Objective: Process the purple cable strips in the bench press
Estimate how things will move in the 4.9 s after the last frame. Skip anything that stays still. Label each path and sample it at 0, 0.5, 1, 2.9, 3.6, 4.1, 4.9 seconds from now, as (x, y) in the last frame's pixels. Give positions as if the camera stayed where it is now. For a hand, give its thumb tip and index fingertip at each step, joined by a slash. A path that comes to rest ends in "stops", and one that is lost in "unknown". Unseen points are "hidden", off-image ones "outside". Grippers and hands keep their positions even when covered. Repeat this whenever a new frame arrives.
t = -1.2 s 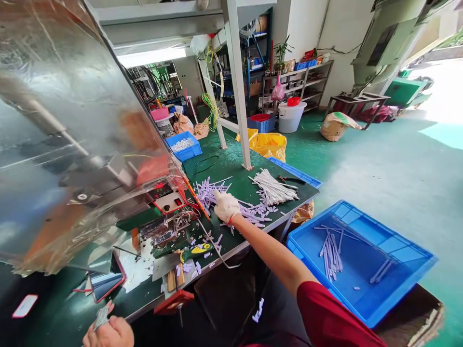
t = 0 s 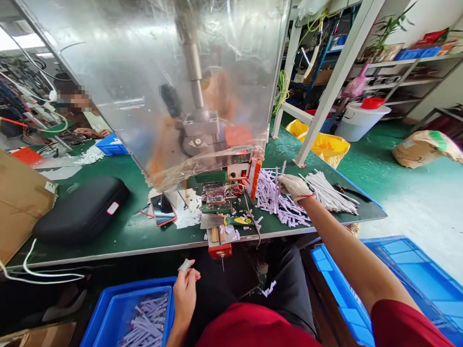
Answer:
small metal blade: (186, 266) (186, 251) (180, 252) hidden (176, 243) (176, 247) (192, 229)
purple cable strip: (277, 183) (232, 215) (221, 218) (215, 218) (183, 252) (186, 251) (205, 229)
purple cable strip: hidden hidden hidden (276, 189) (226, 220) (220, 219) (220, 221)
left hand: (193, 268)/(193, 262) (194, 252)/(195, 247) (188, 252)/(189, 249) (217, 209)/(218, 218) (183, 239)/(185, 243) (185, 240)/(187, 249) (202, 234)/(198, 243)
right hand: (279, 176)/(277, 182) (231, 211)/(234, 220) (218, 209)/(221, 218) (272, 185)/(274, 183) (221, 206)/(226, 215) (216, 205)/(220, 213) (216, 212)/(221, 215)

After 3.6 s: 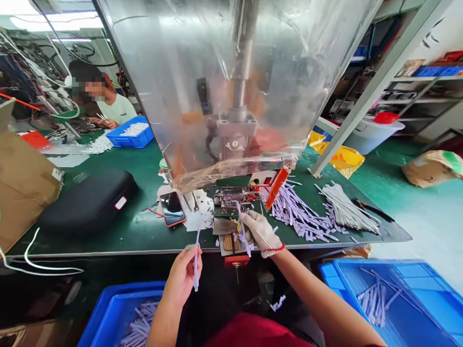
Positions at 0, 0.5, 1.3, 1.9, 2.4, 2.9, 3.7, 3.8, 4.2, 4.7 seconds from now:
small metal blade: (190, 249) (190, 253) (208, 236) (185, 229) hidden hidden hidden hidden (228, 241) hidden
purple cable strip: (197, 260) (201, 259) (223, 237) (190, 230) (199, 228) (207, 226) (196, 242) (202, 243) (210, 236) (220, 226)
purple cable strip: (243, 228) (236, 226) (236, 228) (236, 228) (224, 236) (211, 244) (203, 254) (209, 249) (227, 250) (217, 232)
purple cable strip: hidden hidden hidden hidden hidden (258, 233) (234, 228) stops
left hand: (198, 246)/(198, 250) (200, 247)/(201, 256) (219, 242)/(214, 251) (200, 237)/(195, 246) unknown
right hand: (239, 213)/(243, 223) (233, 211)/(236, 220) (237, 220)/(240, 223) (300, 234)/(299, 243) (293, 197)/(294, 201) (258, 222)/(261, 232) (232, 219)/(235, 228) (236, 215)/(240, 225) (250, 244)/(253, 252) (292, 199)/(293, 202)

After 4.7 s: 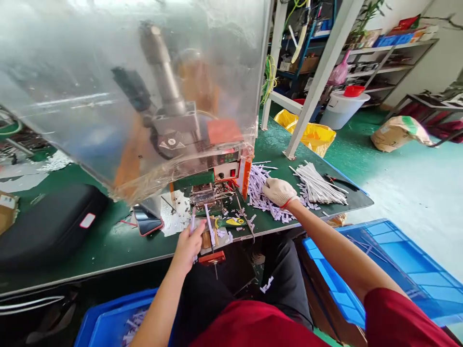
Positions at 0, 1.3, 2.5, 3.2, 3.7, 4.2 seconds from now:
purple cable strip: (192, 226) (167, 249) (188, 266) (195, 220) (168, 246) (156, 256)
purple cable strip: (195, 231) (172, 254) (190, 266) (200, 218) (174, 246) (164, 256)
purple cable strip: (210, 225) (177, 250) (215, 268) (197, 220) (171, 250) (160, 258)
purple cable strip: hidden (206, 224) (207, 225) (203, 226) (178, 244) (167, 258)
purple cable strip: hidden hidden hidden hidden (227, 230) (206, 223)
left hand: (206, 222)/(205, 226) (179, 240)/(182, 251) (207, 272)/(204, 284) (210, 217)/(209, 222) (184, 235)/(187, 245) (174, 245)/(178, 256)
right hand: (266, 185)/(268, 187) (203, 216)/(209, 225) (227, 260)/(231, 270) (264, 185)/(269, 190) (221, 219)/(228, 229) (202, 214)/(208, 221)

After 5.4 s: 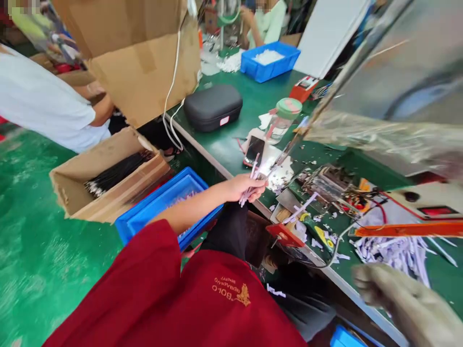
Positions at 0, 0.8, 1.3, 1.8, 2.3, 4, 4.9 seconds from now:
small metal blade: hidden (299, 204) hidden hidden hidden (235, 161) (238, 163)
purple cable strip: (250, 181) (281, 207) (229, 206) hidden hidden hidden hidden
purple cable strip: (250, 183) (282, 208) (230, 208) hidden hidden hidden hidden
purple cable strip: (252, 183) (284, 210) (232, 208) hidden hidden hidden hidden
purple cable strip: (253, 185) (299, 217) (239, 214) hidden hidden hidden hidden
purple cable strip: (301, 209) (305, 214) (239, 213) hidden hidden hidden hidden
purple cable strip: hidden hidden hidden hidden hidden (348, 265) (312, 213)
left hand: (271, 182)/(266, 188) (291, 217)/(276, 219) (240, 218)/(232, 223) (193, 199)/(195, 199) (203, 200)/(203, 198) (240, 164)/(241, 164) (244, 166)/(242, 162)

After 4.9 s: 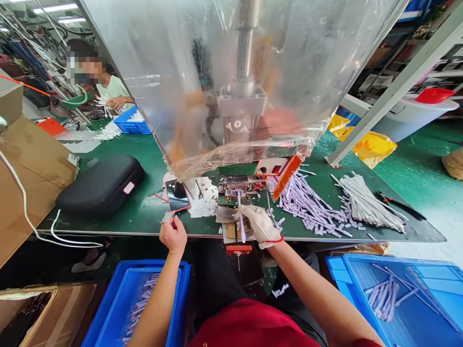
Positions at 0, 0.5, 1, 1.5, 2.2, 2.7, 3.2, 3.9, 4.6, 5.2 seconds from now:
scraper with yellow-green handle: (235, 215) (235, 215) (235, 215) (235, 215) (235, 215) (235, 215) (247, 220) (266, 212) (280, 241) (289, 229)
small metal blade: (169, 218) (171, 215) (211, 220) (220, 235) (238, 265) (158, 260) hidden hidden hidden hidden
purple cable strip: (241, 216) (241, 216) (240, 218) (241, 217) (254, 280) (171, 253) (151, 211) (153, 198) (150, 203) (149, 199)
left hand: (175, 216)/(173, 212) (177, 216)/(176, 212) (217, 219)/(219, 220) (247, 208)/(244, 215) (245, 282)/(234, 293) (170, 262)/(170, 270) (157, 212)/(157, 218) (155, 203)/(157, 207) (154, 203)/(155, 209) (153, 203)/(151, 210)

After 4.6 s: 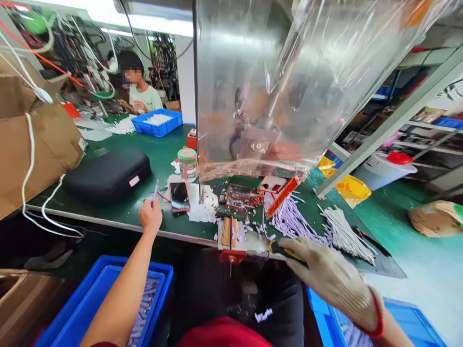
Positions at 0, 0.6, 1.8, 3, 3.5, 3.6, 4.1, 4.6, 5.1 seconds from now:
scraper with yellow-green handle: (273, 248) (282, 239) (253, 209) (240, 223) stops
small metal blade: hidden hidden hidden hidden hidden hidden hidden (177, 263) (198, 250)
purple cable strip: (154, 197) (154, 192) (154, 194) hidden hidden hidden (165, 250) (168, 265) (191, 249)
right hand: (292, 256)/(281, 246) (298, 255)/(287, 244) (252, 216)/(260, 219) unknown

